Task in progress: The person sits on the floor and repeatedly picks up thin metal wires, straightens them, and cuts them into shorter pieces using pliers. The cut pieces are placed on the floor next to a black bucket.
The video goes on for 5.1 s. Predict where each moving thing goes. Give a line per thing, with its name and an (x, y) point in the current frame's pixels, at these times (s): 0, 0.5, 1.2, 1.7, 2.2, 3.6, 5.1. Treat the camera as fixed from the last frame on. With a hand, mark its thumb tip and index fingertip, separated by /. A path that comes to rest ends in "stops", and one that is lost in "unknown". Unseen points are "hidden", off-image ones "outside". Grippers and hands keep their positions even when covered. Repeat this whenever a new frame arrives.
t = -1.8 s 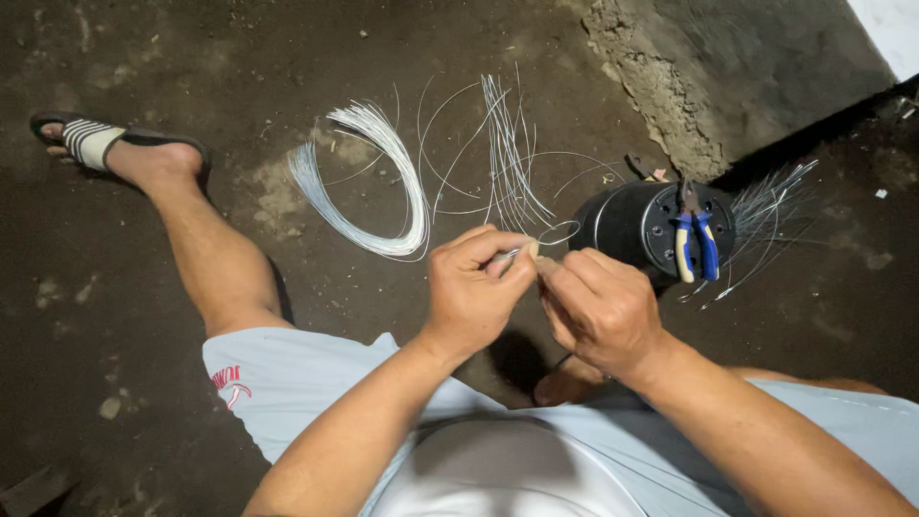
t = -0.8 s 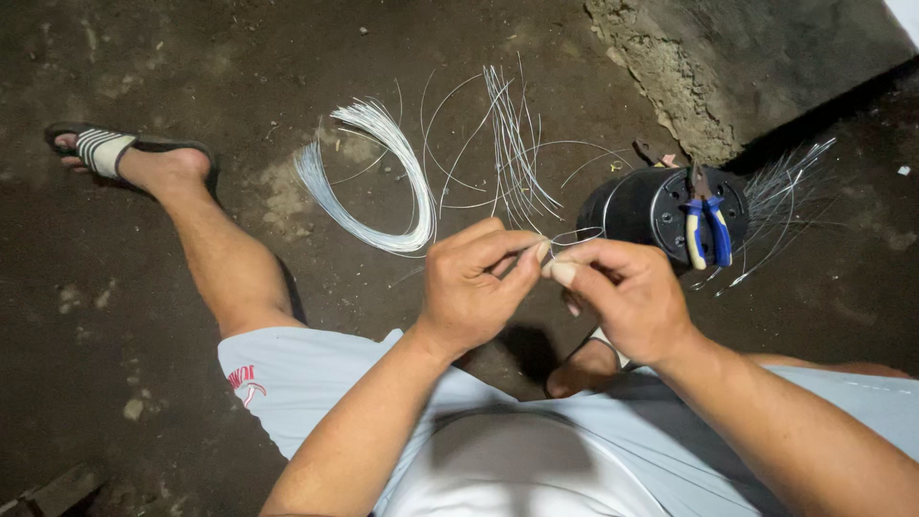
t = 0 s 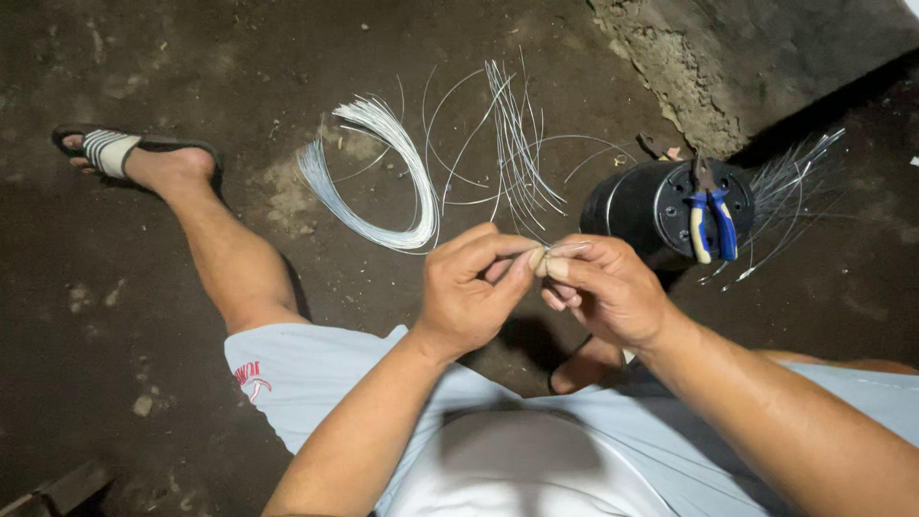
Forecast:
thin silver wire with twisted loop: (546, 251) (551, 245) (551, 258) (543, 247) (559, 298) (545, 293) (549, 304)
left hand: (531, 259)/(534, 245) (536, 254)/(537, 244) (536, 263)/(534, 253) (530, 259)/(529, 248) (541, 302)/(548, 295) (529, 303)/(534, 291) (541, 313)/(537, 308)
right hand: (558, 266)/(543, 269) (571, 263)/(575, 253) (558, 273)/(551, 279) (553, 274)/(559, 262) (567, 285)/(562, 291) (550, 305)/(558, 312) (561, 299)/(562, 315)

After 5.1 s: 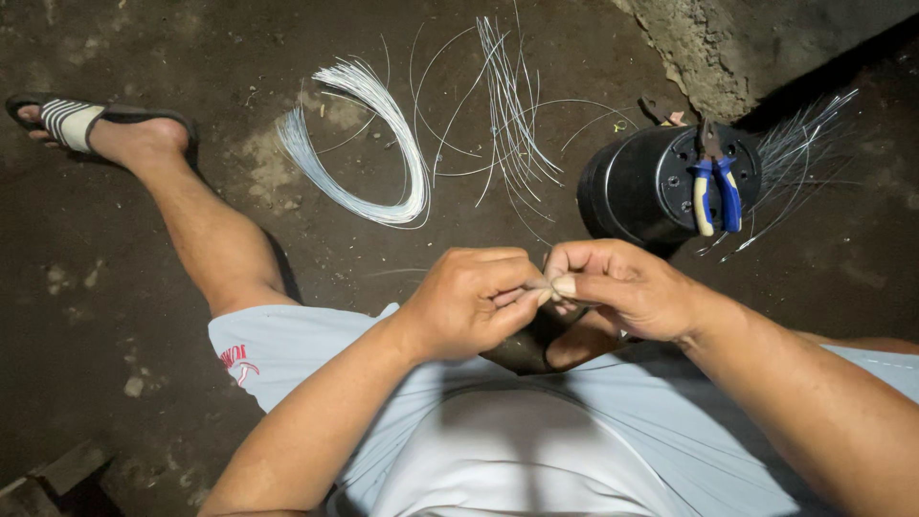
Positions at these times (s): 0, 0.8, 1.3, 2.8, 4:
blue and cream handled pliers: (714, 175) (714, 175) (714, 175) (569, 205) (520, 247)
thin silver wire with twisted loop: (546, 289) (519, 300) (501, 115) (531, 106) (532, 141)
left hand: (536, 300)/(533, 294) (519, 308)/(513, 305) (559, 272)/(550, 216) (465, 219)/(459, 208) (474, 230)/(469, 222)
right hand: (558, 283)/(559, 299) (559, 312)/(565, 303) (556, 229)/(551, 234) (578, 237)/(598, 245) (534, 274)/(550, 279)

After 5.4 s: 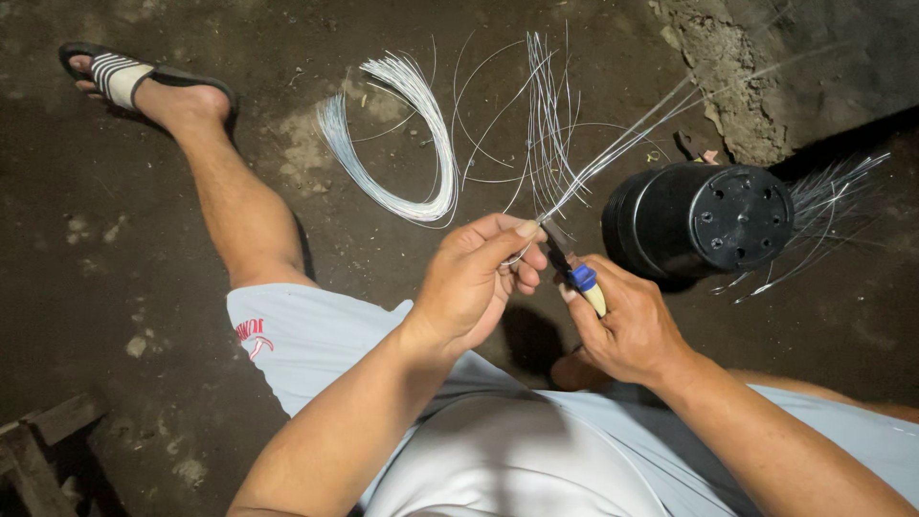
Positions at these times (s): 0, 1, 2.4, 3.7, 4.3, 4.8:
blue and cream handled pliers: (580, 274) (576, 268) (576, 272) (749, 211) stops
thin silver wire with twisted loop: (600, 162) (612, 122) (597, 144) (662, 153) (671, 205) outside
left hand: (523, 229)/(534, 239) (523, 242)/(520, 222) (524, 230)/(536, 246) (551, 276)/(561, 264) (553, 303)/(560, 313) (558, 294)/(556, 287)
right hand: (571, 292)/(566, 272) (573, 289)/(578, 284) (571, 294)/(581, 294) (637, 225)/(624, 215) (600, 259)/(586, 264) (889, 250)/(872, 255)

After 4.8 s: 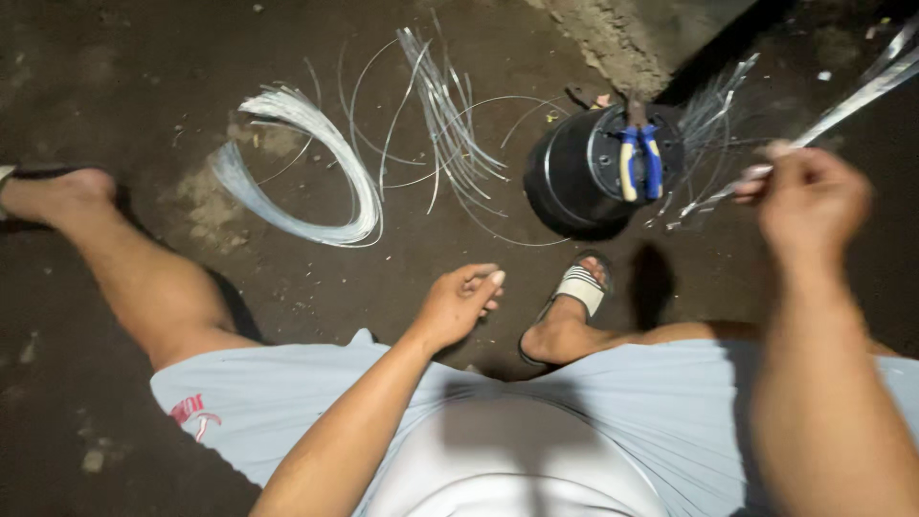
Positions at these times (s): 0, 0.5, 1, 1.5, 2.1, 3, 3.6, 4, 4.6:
thin silver wire strand: hidden hidden hidden (493, 283) (498, 303) (502, 344) (540, 302) (557, 278) (505, 236)
left hand: (498, 279)/(498, 272) (391, 253)/(374, 243) (394, 247)/(394, 237) (480, 292)/(480, 288) (460, 315)/(477, 281) (481, 322)/(490, 299) (507, 316)/(498, 299) (360, 251)/(276, 214) (330, 209)/(350, 194)
right hand: (777, 153)/(765, 162) (736, 175)/(752, 168) (589, 359)/(585, 333) (505, 261)/(501, 245) (514, 244)/(511, 239) (499, 267)/(492, 252) (535, 228)/(522, 211) (557, 211)/(548, 191) (521, 256)/(513, 234)

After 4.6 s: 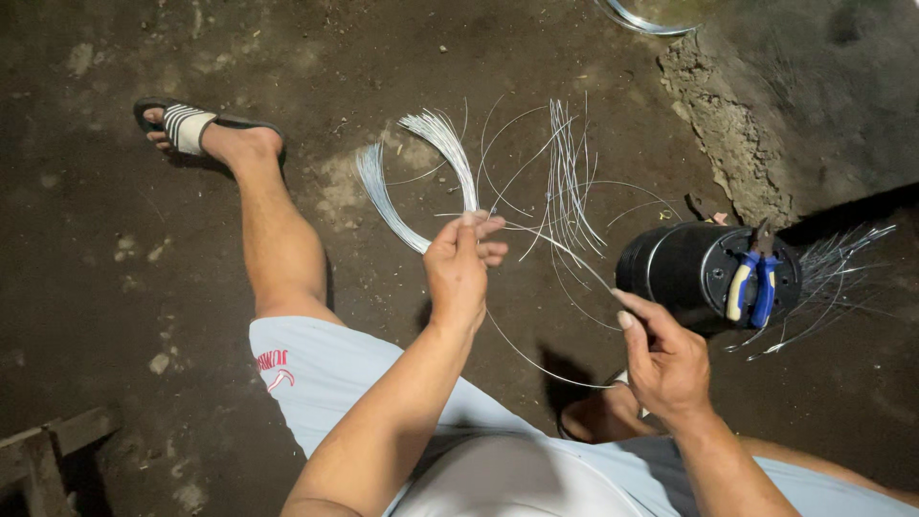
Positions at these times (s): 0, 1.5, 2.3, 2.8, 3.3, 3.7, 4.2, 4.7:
thin silver wire strand: (615, 293) (595, 289) (537, 296) (532, 298) (548, 275) (546, 264) (595, 308) (593, 310)
left hand: (469, 218)/(487, 212) (579, 273)/(584, 267) (438, 207)/(449, 217) (326, 233)/(348, 240) (377, 205)/(389, 186) (589, 315)/(583, 283) (598, 307)/(598, 305) (595, 309)/(597, 306)
right hand: (624, 316)/(621, 294) (600, 297)/(611, 261) (590, 334)/(593, 328) (648, 344)/(656, 339) (646, 325)/(644, 328) (614, 307)/(612, 308) (600, 321)/(598, 321) (609, 323)/(601, 329)

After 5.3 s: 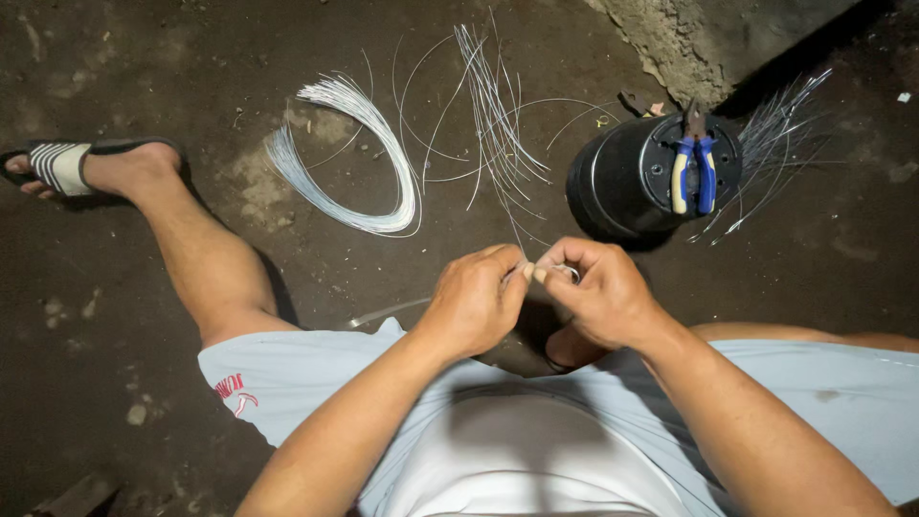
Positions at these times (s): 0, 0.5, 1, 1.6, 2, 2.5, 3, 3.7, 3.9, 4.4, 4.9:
thin silver wire strand: (526, 264) (520, 276) (535, 303) (540, 268) (446, 238) (537, 275) (544, 260) (586, 235) (646, 200) (526, 177) (468, 166)
left hand: (525, 272)/(518, 273) (514, 282)/(510, 288) (528, 306)/(524, 304) (538, 287)/(534, 298) (537, 304)/(534, 297) (537, 302)/(536, 321) (537, 276)/(547, 243) (559, 249)/(567, 254) (529, 270)/(534, 288) (418, 239)/(396, 210) (436, 179)/(446, 166)
right hand: (544, 275)/(540, 279) (557, 290)/(539, 283) (548, 305)/(546, 311) (571, 311)/(565, 276) (560, 303)/(556, 305) (554, 311)/(560, 305) (561, 276)/(568, 264) (626, 217)/(640, 243) (821, 97)/(809, 126) (581, 68)/(608, 87) (531, 174)/(534, 174)

